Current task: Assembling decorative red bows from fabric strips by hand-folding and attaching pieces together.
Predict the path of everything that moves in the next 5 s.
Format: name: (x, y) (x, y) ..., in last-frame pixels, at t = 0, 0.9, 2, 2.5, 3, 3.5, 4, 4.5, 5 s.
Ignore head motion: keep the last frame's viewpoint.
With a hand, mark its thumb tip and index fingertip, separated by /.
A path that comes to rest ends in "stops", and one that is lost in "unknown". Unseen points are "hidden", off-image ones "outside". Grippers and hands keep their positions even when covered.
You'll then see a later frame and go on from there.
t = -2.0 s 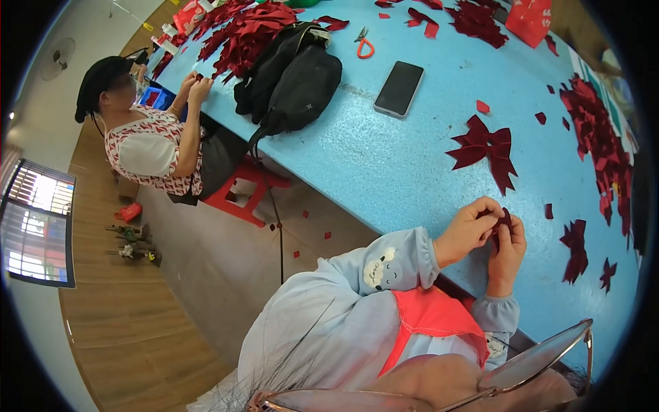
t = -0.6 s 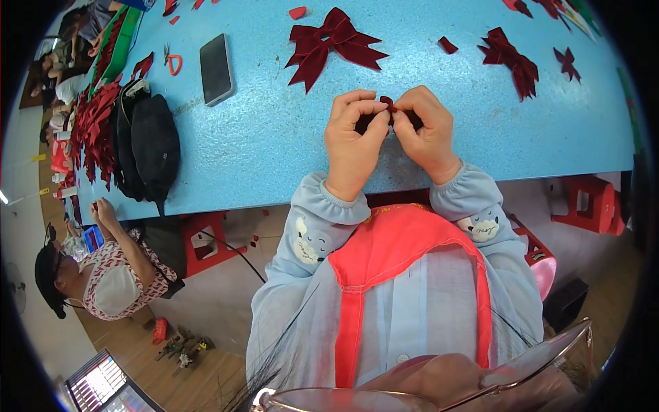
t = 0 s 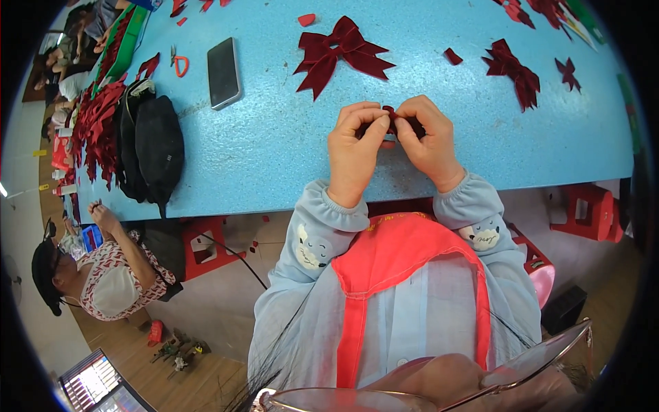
dark red velvet ribbon strip: (390, 116) (387, 123) (387, 118) (383, 118) (393, 119) (383, 115) (387, 122) (397, 124) (403, 119)
left hand: (388, 121)/(390, 117) (385, 132)/(383, 126) (383, 122)/(382, 117) (378, 117)/(377, 116) (379, 117)/(378, 114) (377, 122)/(373, 115) (373, 132)/(371, 116) (380, 135)/(378, 121) (389, 134)/(386, 126)
right hand: (405, 120)/(406, 118) (403, 128)/(404, 126) (397, 117)/(397, 117) (390, 117)/(395, 116) (391, 115)/(392, 110) (390, 108)/(385, 103) (404, 116)/(396, 105) (414, 116)/(410, 104) (421, 111)/(423, 99)

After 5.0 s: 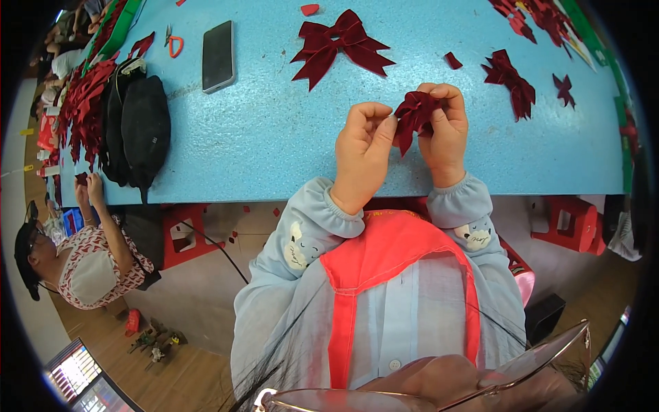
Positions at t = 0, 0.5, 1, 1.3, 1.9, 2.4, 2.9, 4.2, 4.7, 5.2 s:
dark red velvet ribbon strip: (415, 110) (422, 109) (415, 115) (420, 117) (499, 118) (507, 118) (527, 122) (474, 104) (493, 107) (484, 104)
left hand: (400, 124)/(396, 115) (411, 124)/(411, 110) (401, 125)/(401, 113) (404, 111)/(412, 100) (491, 118)/(499, 101) (498, 114)/(504, 91) (509, 110)/(512, 83) (459, 84)/(464, 78) (481, 90)/(471, 80) (470, 84)/(460, 83)
right hand: (433, 104)/(436, 92) (430, 105)/(429, 93) (425, 110)/(425, 98) (435, 109)/(434, 97) (504, 111)/(507, 96) (516, 106)/(516, 96) (544, 119)/(535, 98) (488, 99)/(482, 86) (505, 115)/(506, 105) (499, 104)/(508, 96)

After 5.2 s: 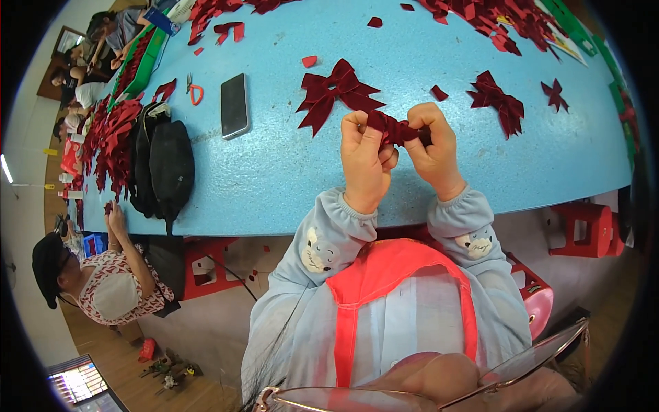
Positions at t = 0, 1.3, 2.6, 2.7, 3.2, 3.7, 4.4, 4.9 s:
dark red velvet ribbon strip: (393, 130) (315, 237) (378, 144) (383, 140) (399, 121) (405, 135) (397, 139) (397, 144)
left hand: (376, 119)/(372, 120) (288, 231)/(280, 228) (368, 139)/(372, 130) (369, 136)/(372, 128) (379, 115)/(376, 116) (392, 129)/(383, 128) (382, 136)/(368, 131) (374, 134)/(372, 123)
right hand: (411, 126)/(415, 118) (342, 226)/(327, 218) (387, 146)/(390, 140) (397, 139)/(401, 131) (413, 118)/(415, 109) (416, 131)/(421, 126) (426, 134)/(424, 128) (420, 138)/(416, 126)

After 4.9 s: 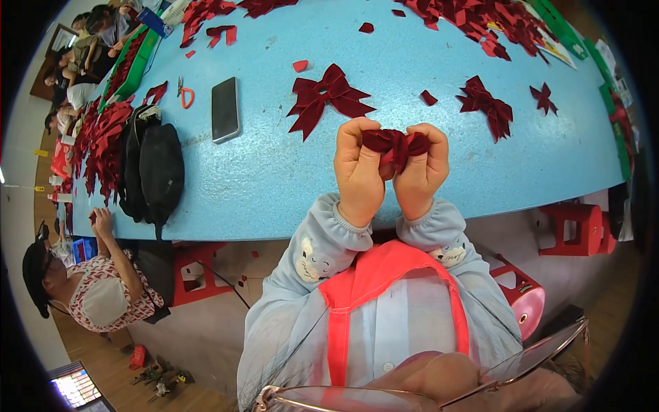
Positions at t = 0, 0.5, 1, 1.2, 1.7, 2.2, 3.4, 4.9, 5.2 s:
dark red velvet ribbon strip: (396, 145) (392, 146) (401, 134) (405, 134) (400, 119) (394, 123) (388, 134) (397, 148) (366, 131)
left hand: (374, 135)/(372, 124) (374, 138)/(375, 129) (384, 122)/(385, 120) (386, 123)/(390, 122) (378, 105)/(381, 103) (383, 119)/(386, 115) (374, 120)/(377, 117) (385, 137)/(383, 128) (358, 129)/(354, 116)
right hand: (418, 139)/(414, 128) (417, 138)/(409, 134) (416, 129)/(416, 122) (422, 125)/(425, 119) (424, 114)/(422, 105) (411, 113)/(403, 106) (409, 133)/(402, 117) (412, 134)/(408, 125) (425, 130)/(426, 114)

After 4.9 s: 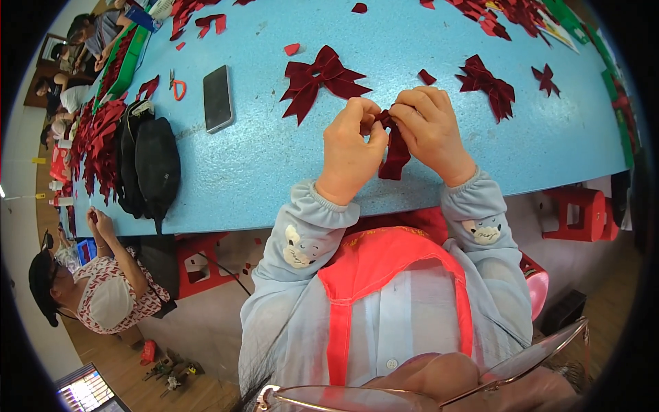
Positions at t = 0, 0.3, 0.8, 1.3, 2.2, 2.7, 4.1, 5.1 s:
dark red velvet ribbon strip: (391, 134) (358, 116) (390, 110) (396, 116) (518, 73) outside (435, 212) (379, 118)
left hand: (378, 121)/(376, 112) (349, 113)/(343, 101) (379, 113)/(375, 95) (377, 115)/(369, 100) (517, 133)/(502, 116) unknown
right hand: (408, 118)/(403, 108) (422, 113)/(423, 95) (410, 117)/(402, 101) (411, 118)/(401, 110) (525, 123)/(515, 51) unknown

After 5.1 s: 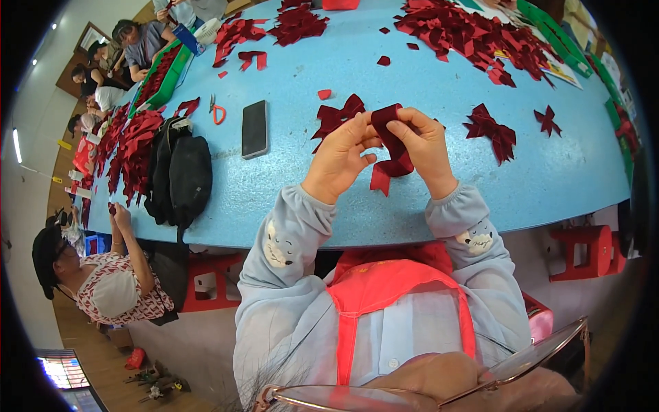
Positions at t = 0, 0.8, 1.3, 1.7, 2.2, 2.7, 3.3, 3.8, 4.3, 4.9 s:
dark red velvet ribbon strip: (389, 132) (379, 130) (372, 159) (370, 160) (371, 150) (377, 148) (363, 144) (367, 141) (365, 153) (367, 148)
left hand: (365, 118)/(375, 120) (367, 121)/(379, 112) (357, 152)/(373, 145) (364, 165)/(377, 159) (364, 157)/(369, 150) (372, 152)/(377, 147) (358, 144)/(367, 141) (364, 142)/(371, 138) (361, 160)/(367, 155) (359, 162)/(365, 155)
right hand: (394, 123)/(391, 119) (406, 157)/(394, 142) (407, 150)/(393, 146) (396, 140)/(385, 132) (391, 142)/(382, 150) (391, 137)/(390, 134) (388, 150)/(379, 136) (385, 140)/(378, 125) (377, 145)/(372, 130) (383, 133)/(383, 132)

